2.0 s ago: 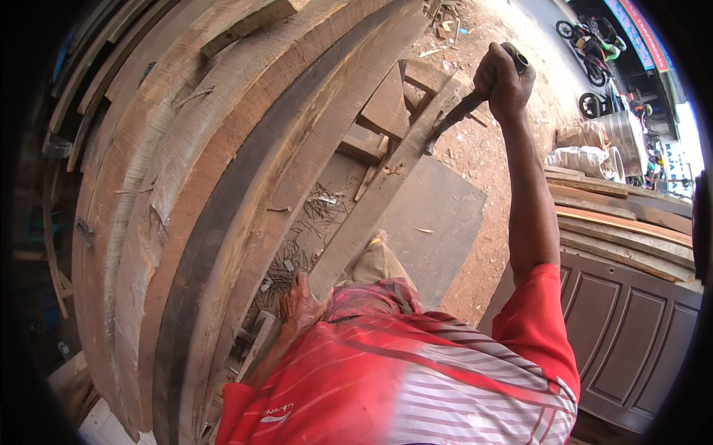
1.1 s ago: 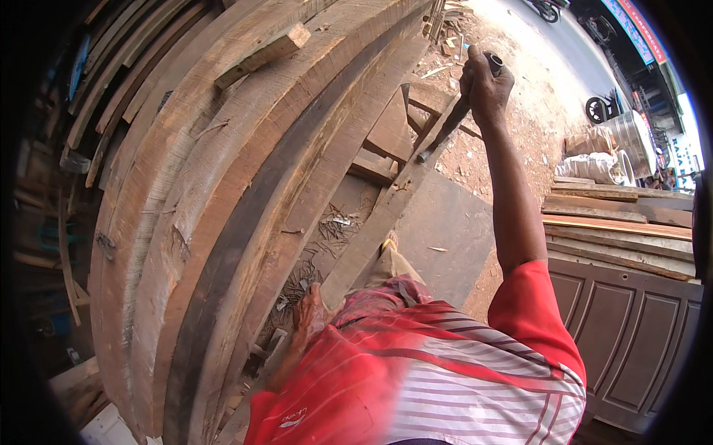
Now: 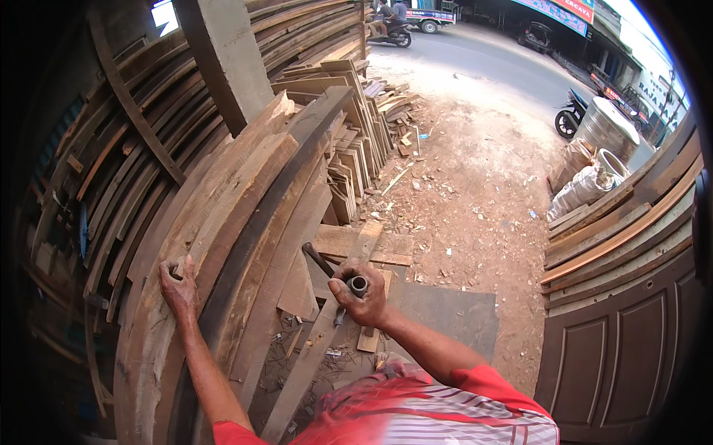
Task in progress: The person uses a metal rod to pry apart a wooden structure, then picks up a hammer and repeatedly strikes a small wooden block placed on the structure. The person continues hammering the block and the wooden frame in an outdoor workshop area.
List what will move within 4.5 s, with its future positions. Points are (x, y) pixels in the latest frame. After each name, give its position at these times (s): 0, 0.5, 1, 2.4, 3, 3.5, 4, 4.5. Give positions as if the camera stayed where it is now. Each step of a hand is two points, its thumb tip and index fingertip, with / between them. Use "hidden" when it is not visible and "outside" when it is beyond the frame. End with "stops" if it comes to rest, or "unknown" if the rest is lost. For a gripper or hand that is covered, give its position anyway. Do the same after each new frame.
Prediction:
claw hammer with black wrapped pipe handle: (345, 303) (392, 314) (373, 324) (376, 267) (348, 249) (359, 230) (365, 234) (376, 227)
small pale wooden block: (182, 256) (169, 282) (343, 394) (336, 323) (352, 330) (358, 315) (355, 309) (368, 315)
left hand: (188, 258)/(176, 266) (156, 316)/(154, 305) (351, 426)/(362, 407) (368, 313)/(343, 328) (370, 314)/(357, 329) (377, 295)/(364, 311) (379, 294)/(365, 307) (387, 296)/(369, 309)
right hand: (329, 282)/(337, 282) (392, 288)/(392, 288) (372, 294)/(374, 294) (374, 280)/(375, 278) (341, 179)/(342, 196) (356, 165)/(356, 181) (365, 167)/(365, 180) (376, 166)/(375, 187)

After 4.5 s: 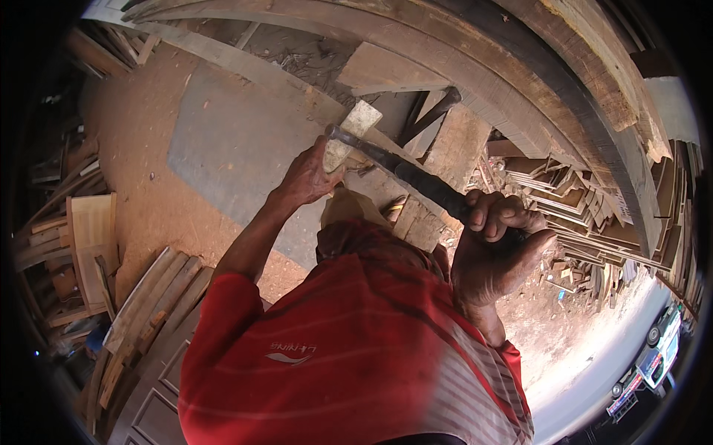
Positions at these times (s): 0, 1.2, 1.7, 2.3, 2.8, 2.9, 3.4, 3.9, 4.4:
claw hammer with black wrapped pipe handle: (418, 178) (357, 256) (311, 195) (285, 216) (289, 194) (304, 182) (342, 177) (316, 160) (236, 147)
small pale wooden block: (349, 136) (347, 149) (350, 148) (348, 147) (341, 162) (341, 162) (341, 162) (341, 162) (349, 147)
left hand: (342, 165)/(330, 133) (333, 194)/(319, 161) (317, 187)/(308, 155) (318, 196)/(305, 155) (232, 63)/(237, 67) (237, 59)/(238, 63) (242, 58)/(241, 71) (236, 63)/(236, 77) (288, 161)/(285, 140)
right hand: (556, 246)/(513, 218) (397, 393)/(380, 344) (359, 328)/(353, 297) (321, 356)/(324, 309) (303, 320)/(314, 294) (314, 290)/(326, 280) (354, 228)/(361, 236) (307, 158)/(301, 169) (181, 155)/(201, 175)

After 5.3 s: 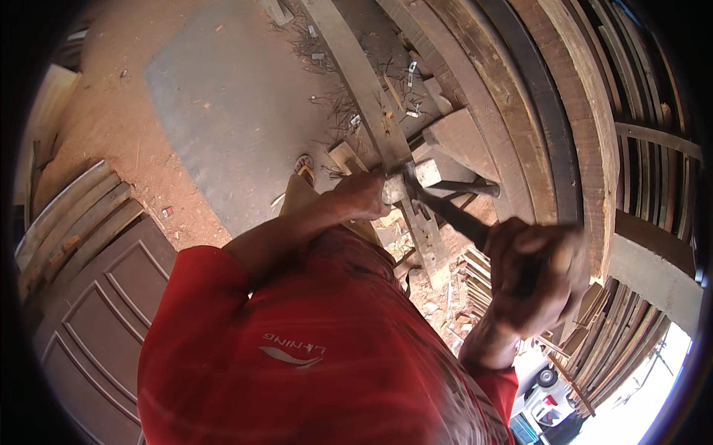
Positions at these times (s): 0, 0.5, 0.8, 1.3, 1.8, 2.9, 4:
claw hammer with black wrapped pipe handle: (462, 220) (431, 216) (451, 223) (523, 333) (471, 419) (378, 90) (514, 273)
small pale wooden block: (407, 184) (394, 182) (400, 181) (392, 174) (399, 214) (391, 164) (301, 158)
left hand: (388, 209)/(376, 182) (379, 213)/(366, 183) (387, 214)/(370, 187) (379, 222)/(371, 185) (391, 266)/(378, 220) (383, 190)/(369, 147) (310, 149)/(307, 154)
right hand: (566, 267)/(520, 258) (525, 191)/(479, 207) (538, 201)/(496, 226) (606, 245)/(548, 282) (534, 393)/(503, 377) outside/(405, 3) (577, 319)/(560, 299)

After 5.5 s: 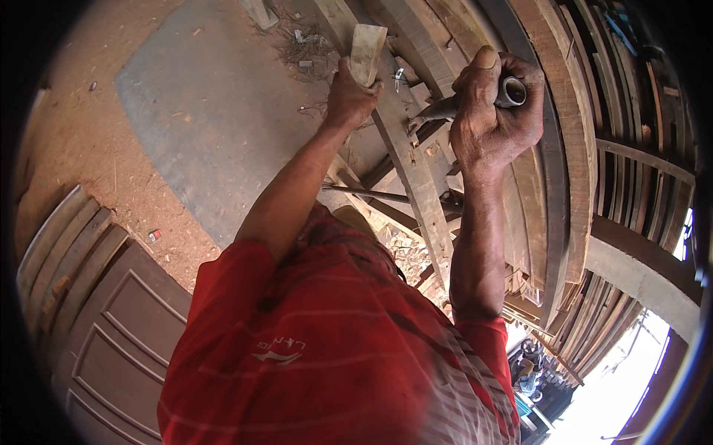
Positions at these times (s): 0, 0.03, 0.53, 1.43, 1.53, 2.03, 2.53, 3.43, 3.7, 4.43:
claw hammer with black wrapped pipe handle: (448, 108) (444, 109) (464, 196) (409, 133) (425, 184) (498, 252) (559, 215) (559, 164) (594, 176) (552, 202)
small pale wooden block: (365, 58) (365, 58) (367, 63) (360, 59) (365, 61) (376, 69) (397, 64) (419, 112) (427, 123) (432, 141)
left hand: (383, 84)/(354, 61) (382, 84)/(354, 62) (385, 91)/(353, 67) (375, 89)/(348, 65) (377, 90)/(349, 67) (396, 102)/(349, 71) (410, 97)/(376, 63) (410, 141)/(396, 101) (421, 153)/(397, 112) (433, 168)/(409, 131)
right hand: (474, 57)/(484, 66) (462, 58)/(474, 67) (489, 247)/(483, 235) (358, 93)/(382, 98) (383, 152)/(397, 152) (491, 303)/(491, 273) (581, 226)/(562, 224) (601, 179)/(580, 185) (625, 221)/(603, 213) (602, 259)/(585, 244)

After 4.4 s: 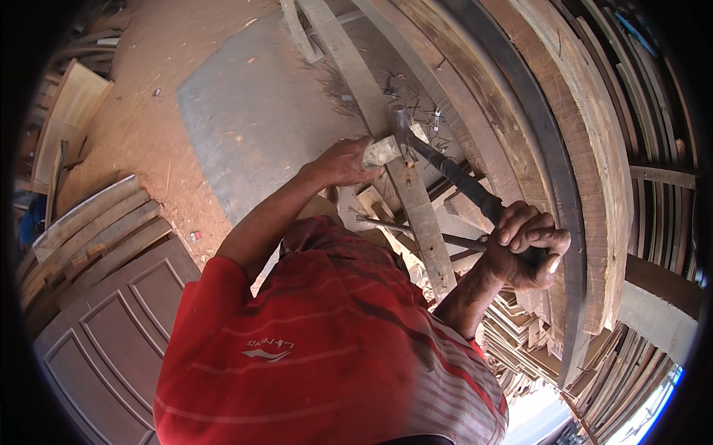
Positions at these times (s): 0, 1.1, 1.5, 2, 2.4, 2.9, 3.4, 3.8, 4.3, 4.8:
claw hammer with black wrapped pipe handle: (462, 181) (411, 83) (447, 77) (457, 84) (502, 152) (402, 230) (429, 225) (451, 198) (453, 173) (424, 119)
small pale wooden block: (387, 149) (393, 148) (397, 140) (391, 134) (355, 155) (349, 154) (363, 142) (386, 141) (395, 137) (388, 146)
left hand: (383, 174)/(369, 142) (391, 174)/(373, 141) (401, 158)/(390, 154) (378, 158)/(360, 128) (351, 179)/(337, 166) (358, 177)/(345, 169) (355, 174)/(334, 143) (367, 174)/(361, 131) (373, 168)/(377, 138) (370, 172)/(371, 144)
right hand: (564, 268)/(533, 245) outside outside/(500, 12) (538, 56)/(519, 71) (613, 176)/(582, 177) (458, 286)/(447, 248) (530, 308)/(506, 291) (553, 261)/(524, 243) (551, 200)/(504, 204) (456, 9)/(437, 62)

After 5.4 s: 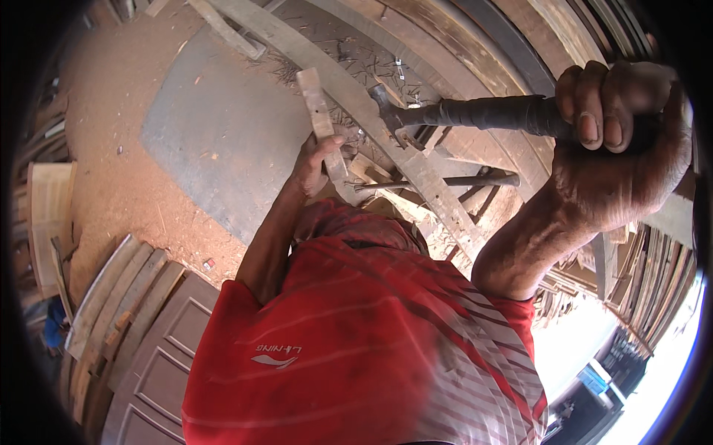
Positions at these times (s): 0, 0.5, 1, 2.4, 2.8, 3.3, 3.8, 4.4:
claw hammer with black wrapped pipe handle: (490, 112) (577, 230) (571, 296) (554, 348) (548, 364) (541, 379) (519, 368) (529, 376)
small pale wooden block: (325, 131) (441, 173) (413, 115) (347, 104) (391, 200) (464, 278) (449, 268) (457, 284)
left hand: (340, 140)/(345, 127) (448, 192)/(449, 185) (440, 134)/(423, 122) (370, 121)/(351, 102) (411, 213)/(394, 192) (457, 301)/(450, 281) (441, 291)/(430, 268) (456, 305)/(443, 282)

